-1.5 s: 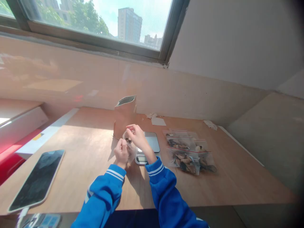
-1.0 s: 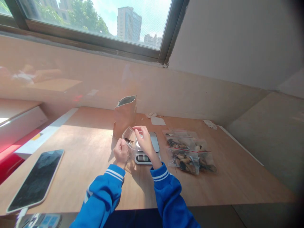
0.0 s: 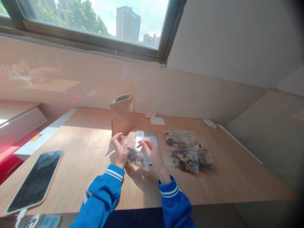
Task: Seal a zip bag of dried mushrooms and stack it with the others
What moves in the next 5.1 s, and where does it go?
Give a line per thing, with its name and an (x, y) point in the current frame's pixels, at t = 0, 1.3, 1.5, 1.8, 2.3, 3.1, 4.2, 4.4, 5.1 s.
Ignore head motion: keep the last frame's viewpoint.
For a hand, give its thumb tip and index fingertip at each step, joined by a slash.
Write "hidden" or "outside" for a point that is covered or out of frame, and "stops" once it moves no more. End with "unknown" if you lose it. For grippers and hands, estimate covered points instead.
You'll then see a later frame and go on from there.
clear zip bag of dried mushrooms: (135, 154) (150, 159) (151, 159) (151, 159) (150, 160) (150, 160) stops
left hand: (125, 139)/(122, 135) (140, 144)/(138, 144) (139, 144)/(137, 145) (138, 143)/(137, 146) (140, 144)/(137, 147) (140, 145)/(138, 146) (142, 149)/(141, 150) (143, 149)/(142, 150) (145, 151)/(143, 153)
right hand: (141, 141)/(138, 143) (164, 151)/(163, 153) (167, 151)/(163, 153) (168, 151)/(164, 153) (168, 151)/(165, 153) (162, 153)/(161, 153) (159, 153)/(158, 153) (160, 153)/(159, 153) (157, 156)/(156, 155)

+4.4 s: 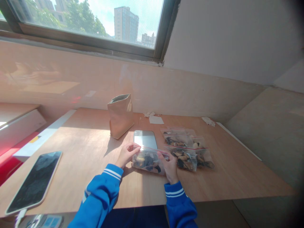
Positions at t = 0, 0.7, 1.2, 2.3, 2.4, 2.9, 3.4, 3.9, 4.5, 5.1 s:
left hand: (141, 148)/(140, 149) (143, 150)/(141, 152) (143, 150)/(142, 150) (145, 152)/(143, 153) (145, 151)/(143, 153) (146, 153)/(144, 154) (146, 153)/(143, 155) (146, 153)/(141, 156) (141, 147)/(138, 155) (136, 143)/(138, 152)
right hand: (158, 152)/(157, 152) (155, 154)/(154, 154) (155, 154)/(154, 154) (151, 154)/(149, 153) (151, 154)/(149, 153) (149, 155)/(147, 155) (149, 154)/(147, 156) (153, 153)/(150, 157) (162, 150)/(157, 155) (160, 151)/(155, 154)

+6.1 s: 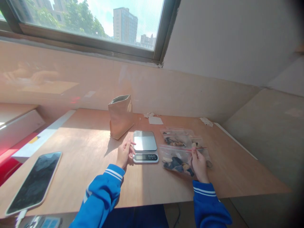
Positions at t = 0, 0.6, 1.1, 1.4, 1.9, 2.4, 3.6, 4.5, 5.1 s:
clear zip bag of dried mushrooms: (177, 161) (175, 163) (175, 163) (175, 163) (175, 163) (175, 163) (152, 153) (130, 165) (132, 162)
left hand: (131, 139)/(135, 145) (127, 139)/(131, 145) (127, 138)/(130, 144) (121, 138)/(125, 142) (120, 138)/(123, 143) (125, 136)/(106, 127) unknown
right hand: (193, 148)/(190, 157) (176, 153)/(173, 150) (178, 154)/(174, 151) (179, 154)/(174, 152) (178, 154)/(174, 152) (179, 154)/(174, 152) (159, 141)/(155, 143) (125, 150)/(123, 148) (133, 148)/(130, 150)

